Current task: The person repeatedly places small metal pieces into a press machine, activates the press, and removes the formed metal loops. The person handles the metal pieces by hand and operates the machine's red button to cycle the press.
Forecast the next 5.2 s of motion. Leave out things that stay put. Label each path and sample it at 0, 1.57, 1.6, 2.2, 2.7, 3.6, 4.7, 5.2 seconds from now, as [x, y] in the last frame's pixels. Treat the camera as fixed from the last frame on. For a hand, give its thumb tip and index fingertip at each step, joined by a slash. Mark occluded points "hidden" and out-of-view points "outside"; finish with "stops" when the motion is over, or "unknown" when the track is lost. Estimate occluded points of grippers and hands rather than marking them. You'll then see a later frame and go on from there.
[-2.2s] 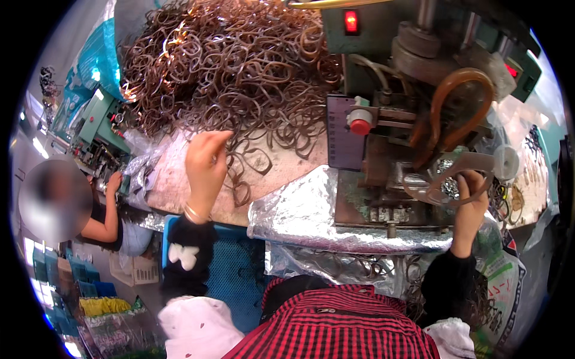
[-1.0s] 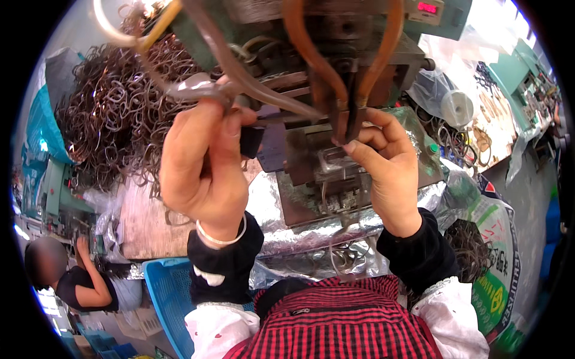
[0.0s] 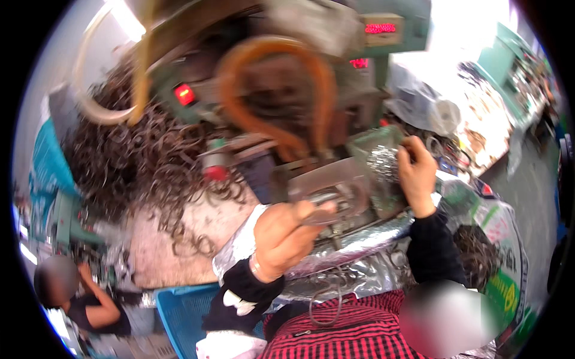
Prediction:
brown eyeglass frame: [328, 191] [365, 176] [363, 178] [334, 291] [334, 291] [334, 291] hidden hidden
brown eyeglass frame: hidden [208, 200] [208, 197] [240, 200] [282, 212] [366, 180] [327, 238] [341, 288]
brown eyeglass frame: hidden hidden hidden hidden [205, 220] [205, 220] [194, 214] [235, 196]
left hand: [307, 217]/[317, 218] [196, 212]/[201, 210] [197, 208]/[203, 206] [256, 230]/[258, 210] [303, 221]/[317, 215] [254, 182]/[249, 180] [193, 228]/[189, 232] [264, 228]/[271, 216]
right hand: [404, 149]/[406, 146] [340, 178]/[346, 154] [339, 178]/[346, 152] [382, 183]/[384, 167] [391, 159]/[396, 157] [393, 164]/[392, 157] [323, 182]/[328, 154] [382, 169]/[386, 155]

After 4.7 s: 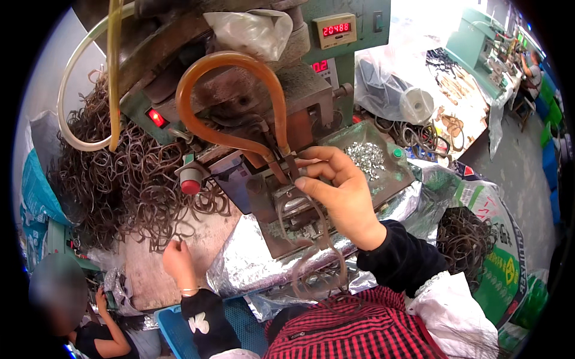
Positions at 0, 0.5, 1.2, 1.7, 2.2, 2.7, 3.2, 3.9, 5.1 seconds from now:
brown eyeglass frame: [310, 238] [329, 284] hidden hidden hidden hidden hidden hidden hidden
brown eyeglass frame: [182, 229] [215, 207] [300, 195] [322, 188] [322, 188] [296, 195] [319, 297] hidden hidden
brown eyeglass frame: hidden hidden hidden hidden [198, 212] [204, 210] [187, 209] [269, 205] [344, 178]
left hand: [183, 243]/[179, 247] [247, 235]/[251, 221] [291, 214]/[297, 221] [189, 252]/[180, 243] [197, 222]/[193, 225] [198, 228]/[195, 218] [219, 228]/[211, 210] [280, 220]/[294, 216] [185, 224]/[183, 218]
right hand: [300, 184]/[301, 157] [359, 165]/[362, 150] [371, 160]/[374, 155] [380, 166]/[381, 163] [403, 179]/[403, 174] [310, 179]/[312, 158] [314, 215]/[304, 163] [368, 149]/[369, 144] [378, 186]/[374, 178]

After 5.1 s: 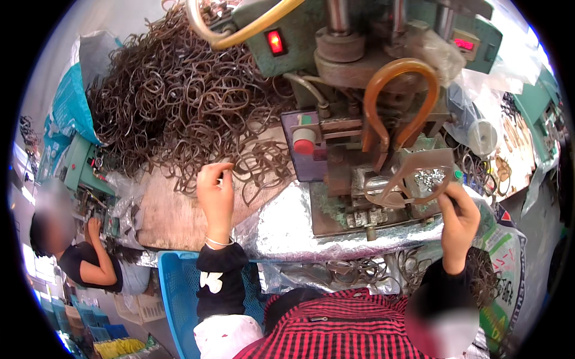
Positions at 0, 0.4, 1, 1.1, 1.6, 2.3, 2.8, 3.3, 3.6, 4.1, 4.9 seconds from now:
brown eyeglass frame: [411, 179] [393, 173] [339, 279] [339, 279] hidden hidden hidden hidden hidden hidden hidden
brown eyeglass frame: [252, 180] [241, 195] [197, 100] [193, 97] [221, 126] [227, 134] [223, 118] [327, 167] [333, 188] [339, 178] [415, 171]
left hand: [230, 174]/[230, 167] [229, 191]/[231, 187] [180, 111]/[181, 108] [180, 110]/[181, 107] [208, 137]/[210, 127] [222, 149]/[224, 138] [225, 138]/[224, 126] [335, 200]/[355, 187] [355, 200]/[375, 198] [348, 197]/[365, 198] [263, 143]/[256, 128]
right hand: [439, 197]/[439, 188] [391, 168]/[398, 146] [395, 192]/[403, 147] [429, 184]/[434, 157] [427, 175]/[431, 173] [427, 185]/[435, 180] [438, 176]/[441, 173] [426, 189]/[426, 186] [432, 184]/[433, 181] [443, 164]/[445, 159] [438, 176]/[439, 171]

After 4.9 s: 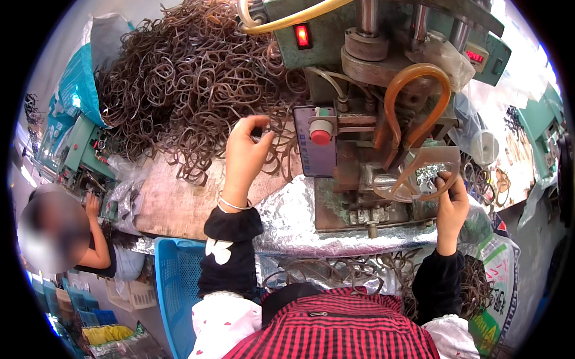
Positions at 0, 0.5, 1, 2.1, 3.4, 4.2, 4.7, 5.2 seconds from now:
brown eyeglass frame: [418, 175] [410, 176] [378, 223] [383, 273] hidden hidden hidden hidden
brown eyeglass frame: [283, 157] [280, 161] [243, 128] [344, 180] [420, 174] [403, 175] [354, 277] hidden
brown eyeglass frame: hidden hidden hidden hidden hidden [256, 146] [260, 143] [332, 178]
left hand: [273, 135]/[267, 121] [279, 162]/[274, 156] [248, 153]/[241, 111] [359, 192]/[380, 193] [296, 147]/[288, 135] [259, 169]/[257, 157] [309, 172]/[310, 154] [362, 196]/[387, 192]
right hand: [440, 182]/[441, 177] [422, 189]/[423, 180] [393, 168]/[401, 152] [429, 175]/[434, 173] [436, 170]/[437, 163] [397, 167]/[405, 148] [397, 199]/[403, 154] [436, 168]/[441, 167]

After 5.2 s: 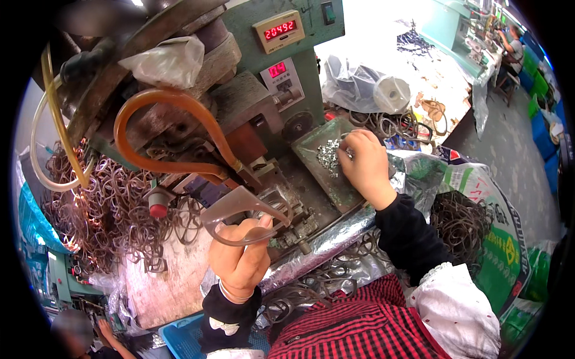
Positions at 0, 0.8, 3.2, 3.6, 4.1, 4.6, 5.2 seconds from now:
brown eyeglass frame: [245, 217] [317, 169] hidden hidden hidden hidden hidden
brown eyeglass frame: hidden [179, 225] [291, 196] [330, 166] [330, 166] [291, 189] [307, 300]
brown eyeglass frame: hidden hidden [183, 229] [183, 229] [202, 241] [192, 227] [149, 245]
left hand: [259, 230]/[267, 222] [233, 202]/[195, 195] [275, 231]/[275, 221] [210, 240]/[204, 230] [196, 240]/[194, 236] [192, 231]/[185, 219] [175, 252]/[156, 230]
right hand: [343, 149]/[347, 146] [339, 153]/[336, 147] [350, 137]/[351, 137] [356, 158]/[354, 152] [364, 168]/[362, 162] [286, 181]/[283, 162] [286, 220]/[274, 173]

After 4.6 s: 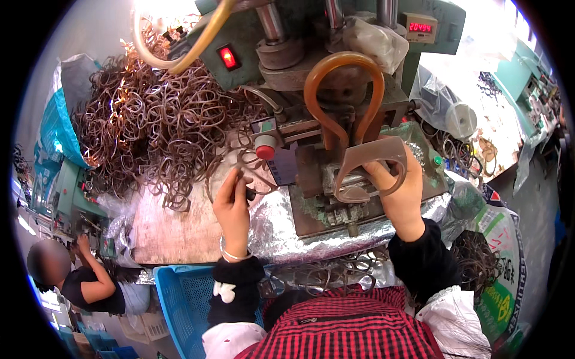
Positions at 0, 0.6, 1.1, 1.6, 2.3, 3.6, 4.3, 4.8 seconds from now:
brown eyeglass frame: [370, 169] [360, 280] hidden hidden hidden hidden hidden hidden
brown eyeglass frame: [238, 175] [206, 176] [302, 186] [297, 173] [391, 163] [351, 223] [372, 287] hidden
brown eyeglass frame: hidden hidden hidden hidden [208, 181] [198, 164] [331, 168] [323, 185]
left hand: [240, 179]/[236, 165] [244, 191]/[233, 159] [325, 197]/[339, 194] [323, 194]/[342, 189] [276, 200]/[260, 183] [196, 178]/[191, 168] [326, 196]/[344, 191] [322, 199]/[337, 198]
right hand: [368, 159]/[370, 141] [366, 194]/[367, 146] [411, 157]/[415, 154] [427, 140]/[425, 134] [423, 167]/[422, 161] [355, 162]/[361, 130] [408, 159]/[412, 155] [427, 145]/[431, 143]

